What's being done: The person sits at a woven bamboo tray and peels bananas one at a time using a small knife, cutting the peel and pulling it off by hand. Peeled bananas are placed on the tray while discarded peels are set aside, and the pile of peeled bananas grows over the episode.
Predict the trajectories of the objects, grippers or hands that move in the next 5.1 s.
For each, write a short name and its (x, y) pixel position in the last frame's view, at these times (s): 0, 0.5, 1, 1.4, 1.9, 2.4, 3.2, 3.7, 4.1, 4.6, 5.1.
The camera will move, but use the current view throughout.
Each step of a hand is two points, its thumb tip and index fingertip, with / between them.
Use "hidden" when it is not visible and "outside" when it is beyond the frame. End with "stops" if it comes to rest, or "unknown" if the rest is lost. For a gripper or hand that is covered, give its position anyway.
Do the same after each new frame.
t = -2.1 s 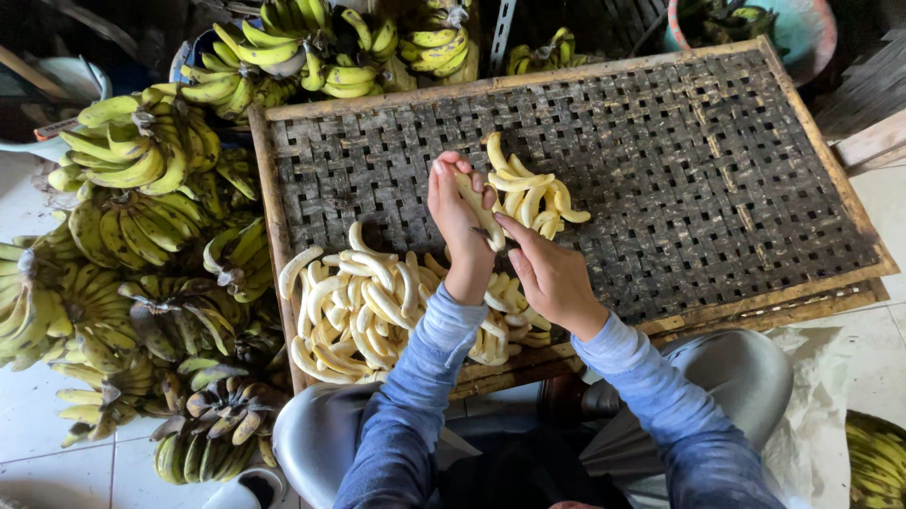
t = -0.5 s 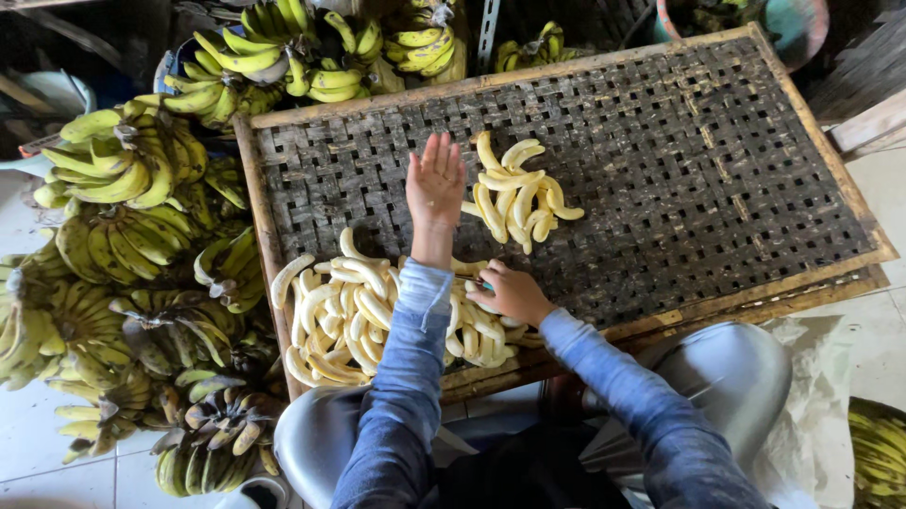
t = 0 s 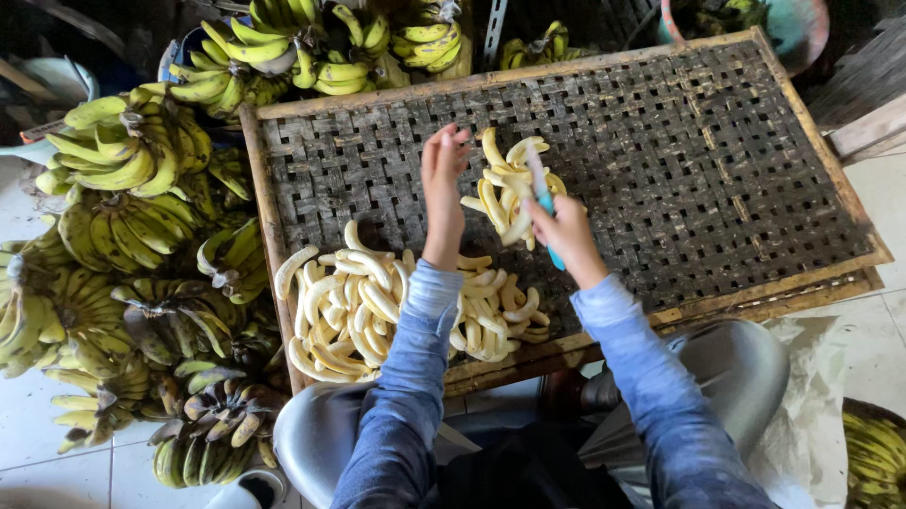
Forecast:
small knife with teal handle: (544, 198) (502, 213) (492, 222) hidden hidden hidden (498, 286) (510, 289) (551, 193) (532, 208) (516, 202)
peeled banana: (521, 215) (472, 190) (463, 190) (474, 186) (484, 203) (512, 198) (526, 197) (526, 197) hidden hidden hidden
peeled banana: hidden hidden hidden hidden hidden hidden hidden (489, 283) (508, 182) (474, 175) (479, 176)
left hand: (442, 138)/(452, 123) (424, 160)/(433, 143) (409, 166)/(431, 154) (423, 168)/(441, 145) (435, 161)/(457, 167) (501, 163)/(516, 157) (434, 145)/(479, 135) (416, 144)/(440, 127) (432, 155)/(461, 133) (437, 159)/(438, 130) (420, 189)/(461, 125)
right hand: (528, 205)/(530, 219) (509, 227)/(505, 195) (508, 234)/(499, 200) (513, 225)/(502, 194) (504, 216)/(495, 180) (528, 181)/(525, 162) (500, 297)/(491, 273) (508, 304)/(512, 293) (543, 193)/(524, 202) (517, 217)/(511, 217) (501, 214)/(516, 196)

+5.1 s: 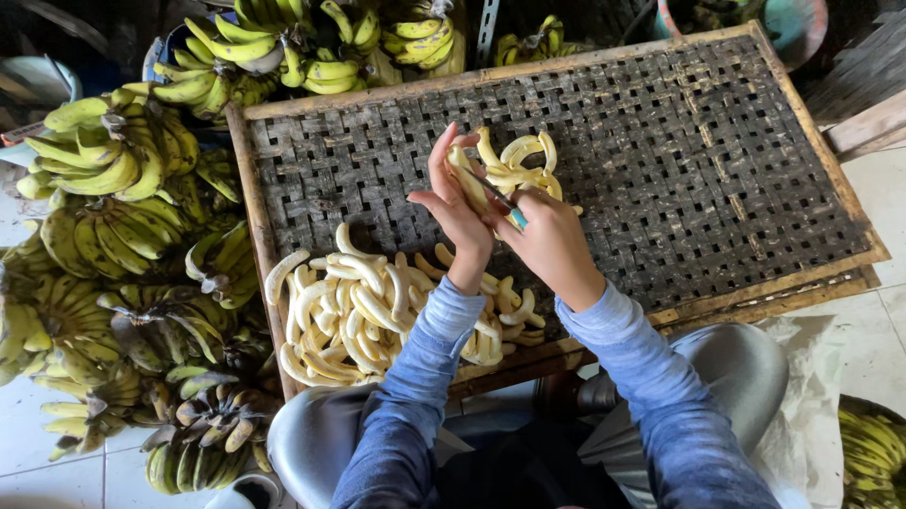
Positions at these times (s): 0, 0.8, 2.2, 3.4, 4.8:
small knife with teal handle: (508, 206) (502, 201) (503, 244) hidden (505, 279)
peeled banana: (470, 181) (475, 183) (462, 192) (506, 204) (523, 158)
left hand: (410, 195)/(451, 128) (421, 180)/(462, 131) (413, 169)/(426, 154) (485, 161)/(503, 154) (443, 160)/(467, 150)
right hand: (493, 219)/(508, 201) (499, 210)/(510, 199) (521, 256)/(510, 222) (519, 207)/(512, 172) (487, 291)/(511, 283)

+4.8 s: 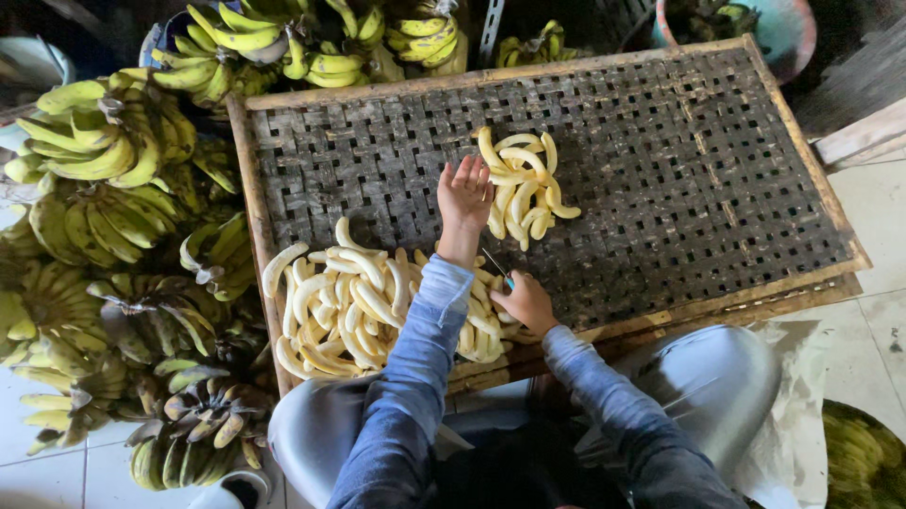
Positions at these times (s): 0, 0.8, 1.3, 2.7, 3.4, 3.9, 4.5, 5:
small knife with teal handle: (504, 277) (527, 259) (569, 156) (489, 235) hidden hidden (532, 161) (525, 239)
peeled banana: hidden (501, 274) (517, 145) (457, 183) (478, 191) (495, 195) (498, 194) hidden
left hand: (446, 157)/(469, 148) (467, 147)/(484, 138) (496, 147)/(511, 133) (411, 151)/(429, 149) (434, 148)/(453, 151) (474, 153)/(487, 160) (476, 156)/(511, 145) (448, 163)/(486, 153)
right hand: (485, 289)/(509, 281) (504, 268)/(504, 256) (537, 162)/(550, 152) (498, 247)/(493, 215) (507, 229)/(501, 196) (513, 199)/(500, 167) (531, 174)/(545, 141) (514, 319)/(512, 293)

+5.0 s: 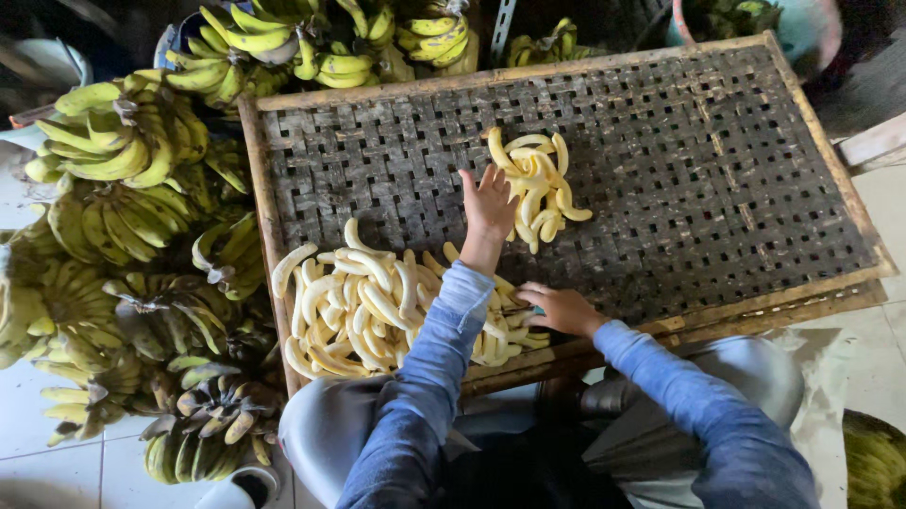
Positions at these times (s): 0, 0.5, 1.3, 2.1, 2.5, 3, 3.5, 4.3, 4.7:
small knife with teal handle: (534, 242) (527, 305) hidden hidden hidden hidden (510, 281) (529, 281) (567, 198)
peeled banana: (524, 309) (520, 309) (480, 196) (483, 197) (503, 203) (514, 202) hidden hidden hidden
peeled banana: hidden hidden (524, 313) (524, 313) (524, 313) (524, 313) (524, 313) (524, 313) (530, 192)
left hand: (457, 164)/(496, 155) (463, 153)/(480, 137) (428, 158)/(454, 158) (436, 159)/(456, 164) (479, 156)/(494, 166) (499, 162)/(529, 149) (449, 164)/(512, 146) (465, 157)/(483, 141) (492, 157)/(483, 141)
right hand: (523, 322)/(520, 296) (533, 314)/(532, 296) (520, 242)/(513, 206) (512, 232)/(505, 196) (518, 210)/(512, 176) (539, 185)/(541, 156) (500, 283)/(509, 267) (509, 293)/(520, 303) (541, 210)/(554, 205)

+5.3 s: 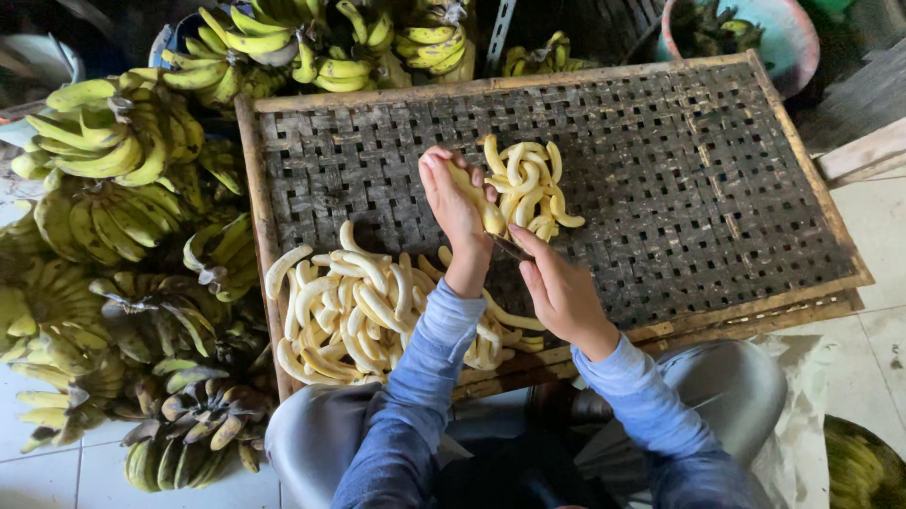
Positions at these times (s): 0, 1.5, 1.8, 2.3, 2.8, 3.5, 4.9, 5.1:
small knife with teal handle: (515, 252) hidden hidden (504, 302) (516, 304) (532, 228) (523, 262) (508, 261)
peeled banana: (477, 197) (513, 201) (524, 173) hidden hidden hidden hidden hidden
peeled banana: hidden hidden hidden hidden hidden (504, 222) (483, 203) (480, 204)
left hand: (429, 156)/(445, 157) (490, 170)/(525, 161) (457, 163)/(522, 153) (449, 154)/(480, 134) (442, 154)/(463, 139) (512, 202)/(506, 217) (444, 166)/(467, 148) (441, 163)/(463, 144)
right hand: (525, 264)/(518, 226) (558, 185)/(569, 146) (527, 254)/(541, 233) (484, 322)/(495, 301) (503, 326)/(499, 313) (510, 225)/(523, 228) (526, 269)/(526, 237) (518, 276)/(515, 240)

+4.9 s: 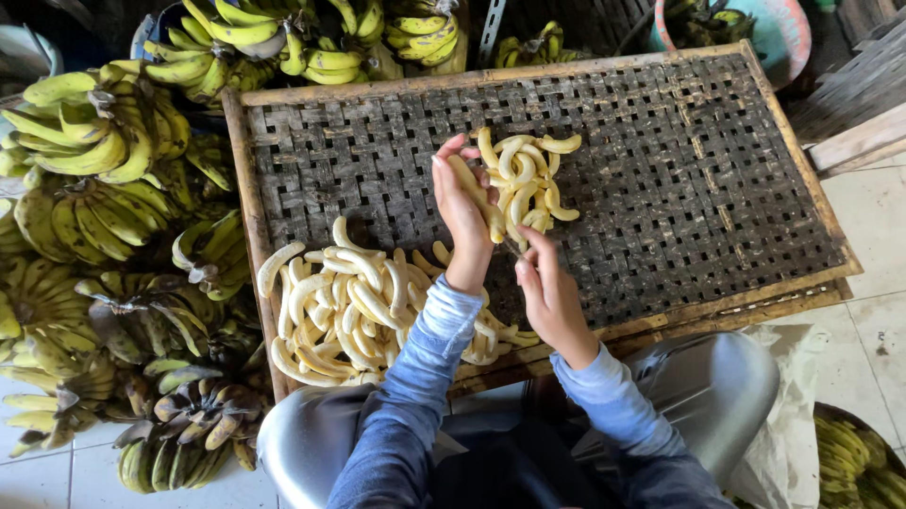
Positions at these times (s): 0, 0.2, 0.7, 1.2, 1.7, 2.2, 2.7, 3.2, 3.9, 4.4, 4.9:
small knife with teal handle: (518, 254) (503, 254) (501, 247) (527, 211) (548, 182) (565, 158) (483, 262) (478, 268) (500, 252) (498, 276) (500, 270)
peeled banana: (477, 195) (475, 196) (485, 198) (502, 204) (513, 208) (498, 195) (522, 149) stops
peeled banana: hidden hidden hidden hidden hidden hidden hidden hidden (496, 266) (505, 296) (503, 294)
left hand: (437, 157)/(460, 140) (435, 155)/(456, 135) (459, 153)/(476, 139) (487, 164)/(501, 159) (502, 168)/(525, 160) (451, 171)/(510, 159) (447, 150)/(487, 148) (436, 150)/(453, 133) (420, 146)/(432, 129) (426, 151)/(439, 140) (453, 159)/(464, 154)
right hand: (522, 261)/(521, 228) (513, 269)/(510, 232) (515, 262)/(513, 229) (516, 238)/(517, 206) (528, 210)/(524, 176) (562, 169)/(577, 152) (466, 261)/(474, 248) (476, 282)/(471, 262) (498, 274)/(505, 261) (484, 293)/(486, 270) (497, 277)/(508, 257)

